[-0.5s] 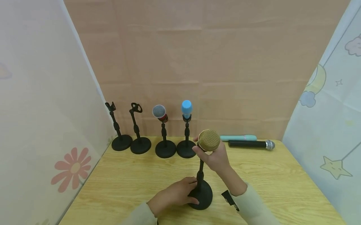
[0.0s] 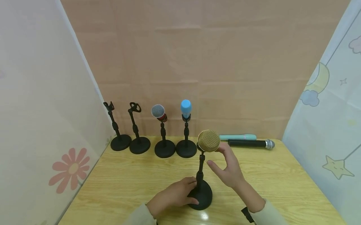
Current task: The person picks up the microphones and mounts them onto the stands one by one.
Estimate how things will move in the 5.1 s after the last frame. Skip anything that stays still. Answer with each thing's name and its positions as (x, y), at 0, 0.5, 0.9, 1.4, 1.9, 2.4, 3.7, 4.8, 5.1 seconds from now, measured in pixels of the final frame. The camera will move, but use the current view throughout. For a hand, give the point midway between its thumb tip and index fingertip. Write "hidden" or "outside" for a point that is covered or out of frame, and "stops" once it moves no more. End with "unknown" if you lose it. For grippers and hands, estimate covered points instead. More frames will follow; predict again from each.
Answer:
gold microphone: (208, 142) (208, 142) (208, 142) (208, 142) (208, 142) (208, 142) (205, 160) stops
left hand: (201, 197) (201, 195) (198, 181) (201, 177) (205, 176) (208, 179) (206, 181) (206, 181) (199, 193)
right hand: (212, 156) (208, 173) (205, 182) (202, 191) (202, 195) (203, 198) stops

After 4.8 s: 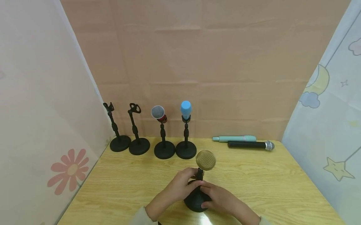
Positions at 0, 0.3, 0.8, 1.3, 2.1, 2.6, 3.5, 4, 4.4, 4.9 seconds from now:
gold microphone: (205, 161) (205, 161) (209, 157) (214, 142) (217, 129) (218, 122) (216, 115) stops
black microphone stand with ring clip: (199, 183) (198, 183) (201, 179) (207, 165) (210, 151) (211, 144) (210, 136) stops
left hand: (206, 182) (199, 194) (201, 194) (206, 183) (210, 169) (211, 162) (211, 154) (210, 152) (209, 157) (176, 157)
right hand: (202, 201) (201, 200) (204, 197) (210, 184) (213, 169) (214, 162) (213, 153) (212, 151) (213, 150) (228, 144)

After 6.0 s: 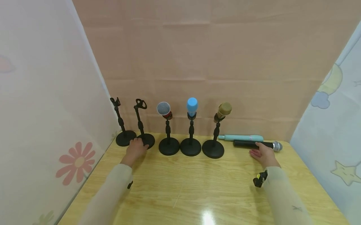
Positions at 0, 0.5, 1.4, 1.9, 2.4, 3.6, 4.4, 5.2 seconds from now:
black microphone with silver head: (258, 144) (258, 145) (263, 143) (269, 140) (269, 137) (265, 136) (263, 136) (258, 135)
black microphone stand with ring clip: (140, 126) (140, 126) (140, 126) (140, 130) (140, 131) (147, 145) (156, 153) (169, 160)
left hand: (146, 145) (145, 143) (145, 143) (144, 147) (146, 147) (150, 163) (157, 171) (170, 179)
right hand: (264, 145) (266, 144) (269, 142) (275, 137) (270, 131) (265, 131) (263, 132) (257, 131)

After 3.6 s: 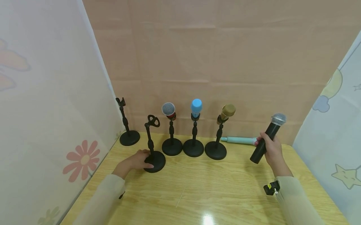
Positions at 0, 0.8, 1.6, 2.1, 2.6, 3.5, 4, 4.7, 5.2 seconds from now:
black microphone with silver head: (268, 137) (266, 138) (261, 136) (259, 136) (252, 136) (243, 138) (239, 138) (227, 135) (221, 136)
black microphone stand with ring clip: (151, 144) (160, 152) (172, 160) (174, 161) (183, 164) (197, 175) (202, 179) (205, 182) (208, 182)
left hand: (154, 162) (161, 171) (173, 179) (175, 179) (184, 183) (197, 195) (201, 201) (204, 202) (206, 203)
right hand: (268, 133) (266, 133) (260, 133) (256, 133) (248, 134) (237, 139) (232, 140) (220, 139) (214, 140)

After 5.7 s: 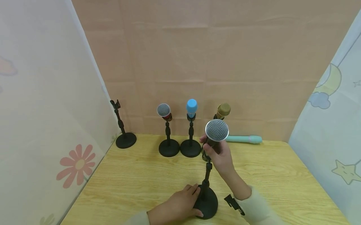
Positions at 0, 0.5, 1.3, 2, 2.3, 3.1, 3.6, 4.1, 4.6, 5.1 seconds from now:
black microphone with silver head: (214, 138) (214, 137) (214, 146) stops
left hand: (205, 205) (205, 206) (205, 206) (205, 206) (205, 206) (205, 207) (204, 201) (205, 189) (210, 189) (214, 187)
right hand: (207, 141) (209, 140) (211, 148) (208, 151) (208, 152) (210, 151) (221, 152) (222, 173) (212, 193) (208, 204)

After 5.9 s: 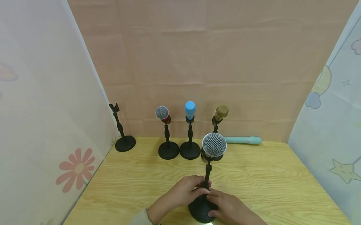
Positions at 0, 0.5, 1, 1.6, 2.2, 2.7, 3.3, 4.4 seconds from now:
black microphone with silver head: (213, 149) (212, 148) (211, 155) (210, 164) (210, 164) (210, 164) (210, 164) (197, 159)
black microphone stand with ring clip: (206, 186) (206, 186) (206, 187) (205, 189) (205, 189) (206, 188) (205, 188) (195, 184)
left hand: (213, 191) (213, 191) (213, 191) (213, 190) (214, 191) (214, 192) (206, 210) (196, 204)
right hand: (210, 211) (210, 212) (211, 213) (211, 212) (209, 210) (210, 211) (211, 210) (201, 205)

